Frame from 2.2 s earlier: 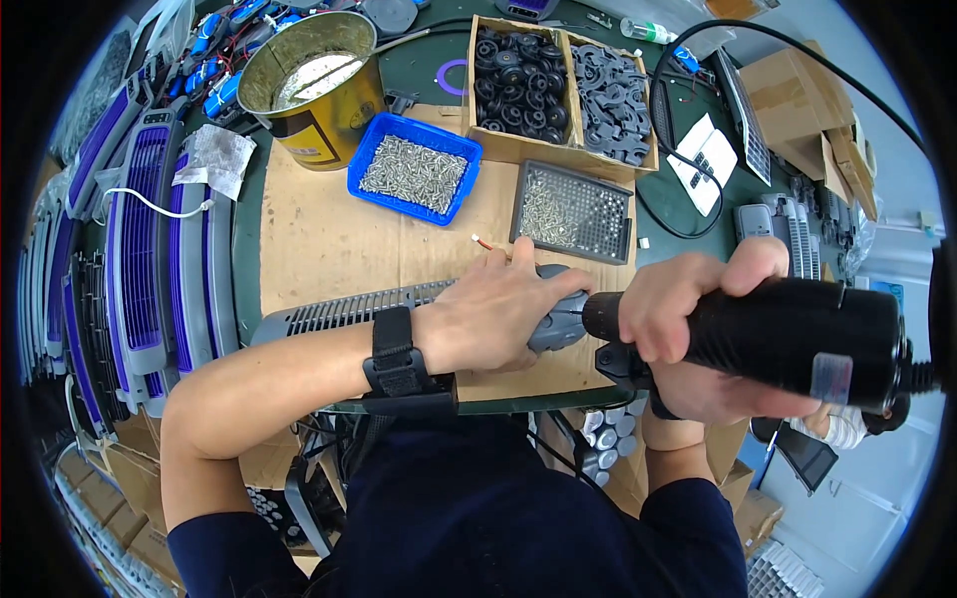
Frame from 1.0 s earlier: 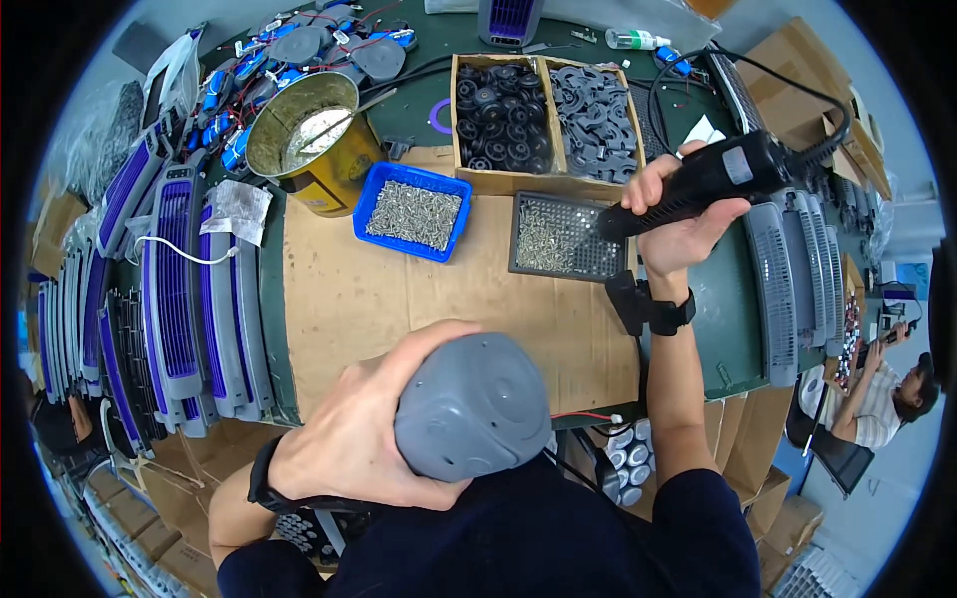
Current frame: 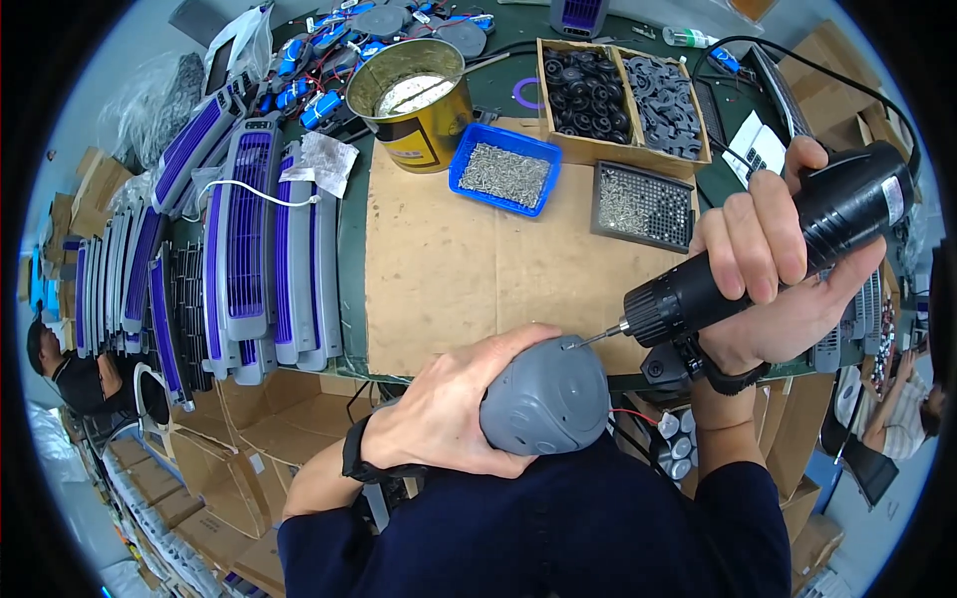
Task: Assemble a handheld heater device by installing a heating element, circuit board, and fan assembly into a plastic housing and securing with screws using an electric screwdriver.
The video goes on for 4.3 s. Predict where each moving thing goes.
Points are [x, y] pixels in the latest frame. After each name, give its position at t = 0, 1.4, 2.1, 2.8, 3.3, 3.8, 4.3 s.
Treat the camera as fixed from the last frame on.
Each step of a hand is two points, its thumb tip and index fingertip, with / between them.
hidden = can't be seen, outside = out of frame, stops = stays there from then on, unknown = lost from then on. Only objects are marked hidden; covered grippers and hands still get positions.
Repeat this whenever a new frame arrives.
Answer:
black electric screwdriver: [770, 251] [768, 244] [749, 157] [825, 215] [770, 292] [751, 292] [749, 299]
gray heater housing with fan assembly: [546, 398] [551, 401] [550, 372] [545, 376] [541, 385] stops
left hand: [529, 451]/[555, 332] [532, 450]/[568, 335] [541, 433]/[552, 310] [532, 431]/[551, 310] [530, 435]/[551, 324] [533, 437]/[549, 320] [535, 441]/[555, 327]
right hand: [886, 249]/[807, 138] [871, 251]/[802, 166] [801, 172]/[738, 117] [904, 266]/[851, 153] [880, 273]/[820, 176] [870, 268]/[798, 188] [864, 278]/[801, 221]

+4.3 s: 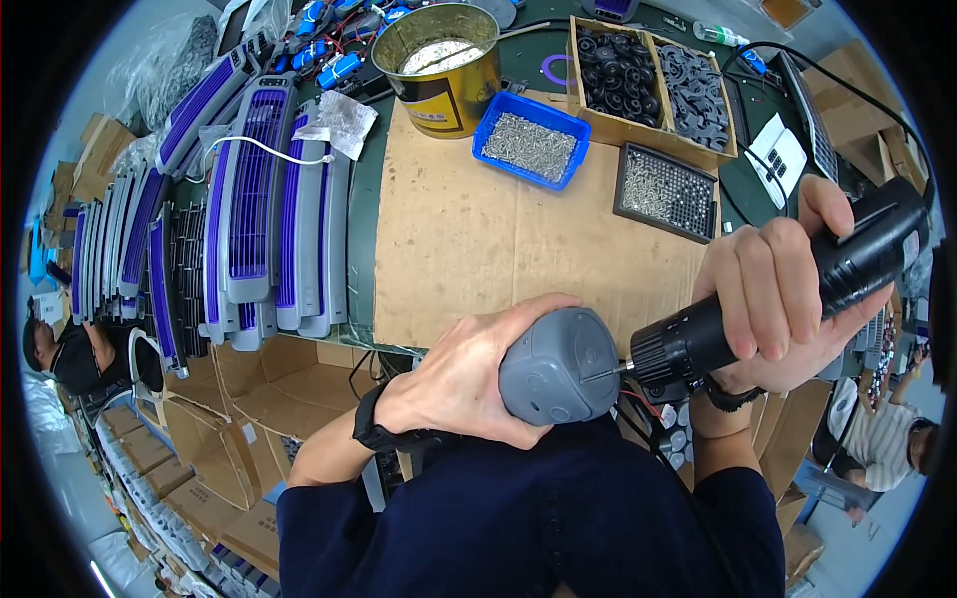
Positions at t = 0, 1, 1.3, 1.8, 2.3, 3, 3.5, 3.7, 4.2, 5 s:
black electric screwdriver: [778, 292] [778, 241] [761, 263] [773, 283] stops
gray heater housing with fan assembly: [559, 368] [342, 280] [565, 283] [565, 300] [568, 301] [568, 301] [586, 290] [647, 291] stops
gray cover with purple grille and circuit board: [253, 188] [253, 188] [253, 188] [268, 179] [282, 199] [361, 280] [289, 243] [322, 233] [340, 200] [360, 162]
left hand: [548, 421]/[578, 303] [274, 320]/[252, 219] [496, 327]/[450, 218] [280, 233]/[223, 217] [251, 298]/[261, 271] [358, 424]/[431, 226] [308, 292]/[362, 223] [356, 283]/[391, 222] [396, 296]/[422, 195] [431, 263]/[476, 180]
right hand: [890, 283]/[840, 218] [776, 266]/[792, 233] [751, 270]/[768, 234] [584, 309]/[580, 262] [586, 285]/[596, 237] [511, 421]/[463, 370] [634, 277]/[613, 253] [531, 314]/[516, 272] [552, 290]/[553, 280] [506, 288]/[496, 271]

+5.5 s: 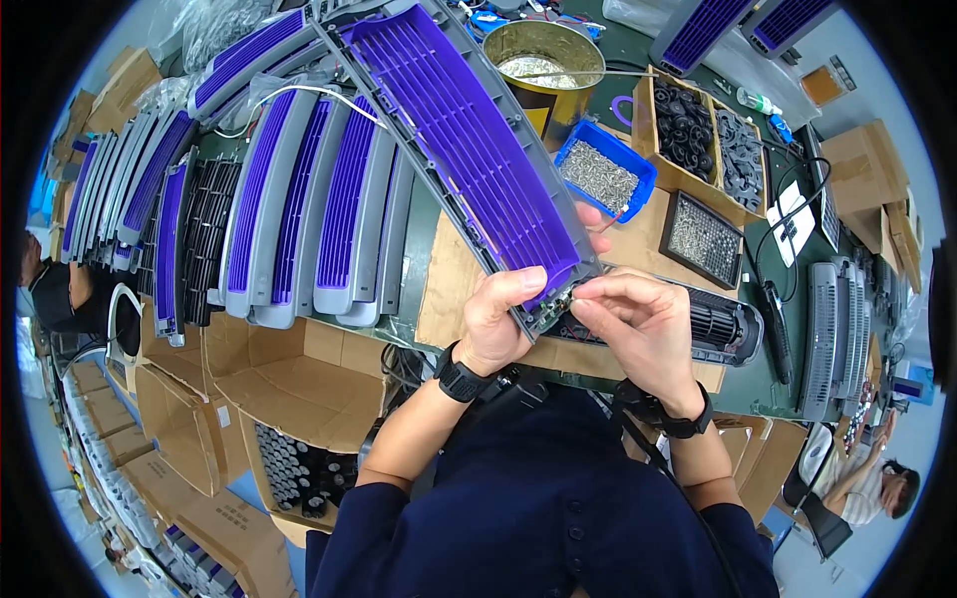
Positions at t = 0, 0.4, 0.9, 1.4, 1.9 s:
gray cover with purple grille and circuit board: [456, 152] [451, 149] [451, 131] [419, 131] [478, 137]
left hand: [536, 275]/[578, 203] [545, 291]/[568, 201] [581, 334]/[586, 222] [598, 351]/[600, 245] [531, 297]/[550, 187]
right hand: [579, 305]/[576, 290] [580, 298]/[601, 278] [579, 301]/[622, 278] [571, 301]/[613, 270] [574, 323]/[561, 277]

